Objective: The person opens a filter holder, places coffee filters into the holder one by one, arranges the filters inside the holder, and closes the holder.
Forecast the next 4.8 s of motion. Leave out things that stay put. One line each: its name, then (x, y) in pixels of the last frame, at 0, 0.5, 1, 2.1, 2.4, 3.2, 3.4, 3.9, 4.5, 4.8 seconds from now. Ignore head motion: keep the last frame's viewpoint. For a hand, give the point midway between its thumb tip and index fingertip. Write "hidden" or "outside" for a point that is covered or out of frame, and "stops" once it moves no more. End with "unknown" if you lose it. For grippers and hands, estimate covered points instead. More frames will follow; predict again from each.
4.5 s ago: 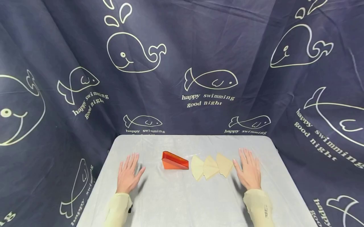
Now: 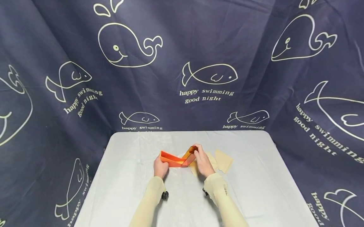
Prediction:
left hand: (169, 161) (169, 161) (169, 161) (168, 161) (169, 159) (189, 163) (195, 168) (203, 176) (200, 174) (198, 172)
right hand: (197, 150) (203, 151) (207, 152) (207, 152) (208, 149) (230, 148) (234, 152) (232, 159) (233, 158) (234, 155)

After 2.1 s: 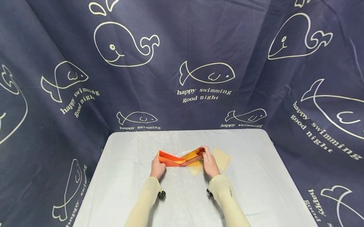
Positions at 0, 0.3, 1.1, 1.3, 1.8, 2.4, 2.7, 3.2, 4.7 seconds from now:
brown paper coffee filter: (222, 160) (222, 160) (222, 160) (222, 160) (222, 160) (221, 159) (222, 157) (226, 149) (191, 144)
left hand: (166, 161) (167, 159) (187, 162) (194, 168) (201, 175) (199, 173) (196, 171) (185, 164) (180, 141)
right hand: (205, 151) (206, 148) (228, 146) (232, 151) (230, 158) (231, 156) (232, 153) (236, 147) (199, 143)

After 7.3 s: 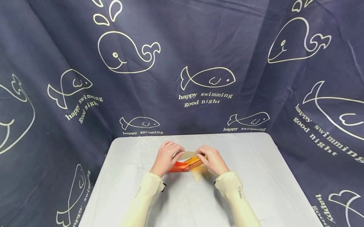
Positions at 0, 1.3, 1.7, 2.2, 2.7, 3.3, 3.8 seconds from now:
brown paper coffee filter: (188, 156) (189, 156) (188, 155) (188, 157) (186, 156) (185, 156) (180, 157)
left hand: (187, 153) (189, 152) (188, 151) (189, 152) (188, 151) (177, 146) (163, 154)
right hand: (199, 155) (198, 158) (197, 156) (196, 158) (195, 156) (194, 157) (187, 156)

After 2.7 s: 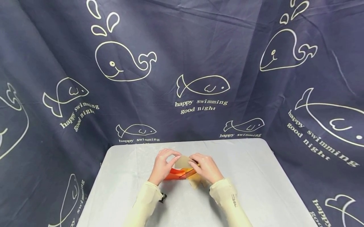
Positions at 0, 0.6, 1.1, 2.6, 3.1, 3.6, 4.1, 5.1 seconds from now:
brown paper coffee filter: (183, 163) (182, 162) (176, 163) (165, 170) (165, 171) (165, 171) (167, 169) (166, 167)
left hand: (184, 157) (173, 153) (159, 161) (165, 170) (166, 170) (165, 170) (163, 165) (201, 179)
right hand: (192, 162) (190, 163) (184, 162) (172, 173) (173, 175) (171, 177) (174, 171) (220, 160)

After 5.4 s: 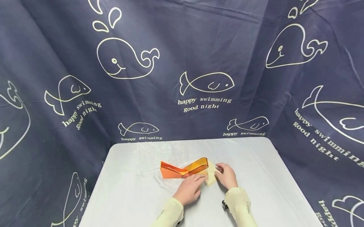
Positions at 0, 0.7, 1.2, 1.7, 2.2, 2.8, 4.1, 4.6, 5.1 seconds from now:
brown paper coffee filter: (211, 173) (212, 173) (212, 173) (220, 159) (215, 151) (199, 165) (196, 166) (196, 165) (197, 169)
left hand: (207, 184) (210, 190) (209, 191) (213, 183) (199, 161) (198, 163) (193, 159) (192, 157) (196, 160)
right hand: (219, 169) (219, 172) (219, 171) (231, 158) (228, 151) (208, 160) (203, 162) (205, 164) (201, 167)

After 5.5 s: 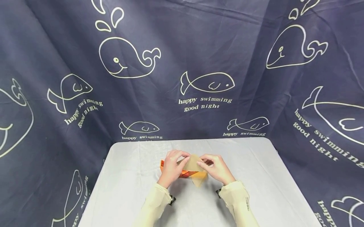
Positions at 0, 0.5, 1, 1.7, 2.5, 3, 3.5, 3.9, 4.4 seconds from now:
brown paper coffee filter: (193, 164) (194, 164) (194, 167) (192, 163) (194, 169) (194, 163) (194, 162) (190, 157) (180, 158)
left hand: (194, 158) (193, 157) (195, 160) (192, 157) (196, 161) (193, 157) (188, 155) (163, 155) (166, 165)
right hand: (200, 164) (202, 164) (201, 167) (205, 165) (202, 167) (203, 164) (204, 163) (199, 157) (187, 156)

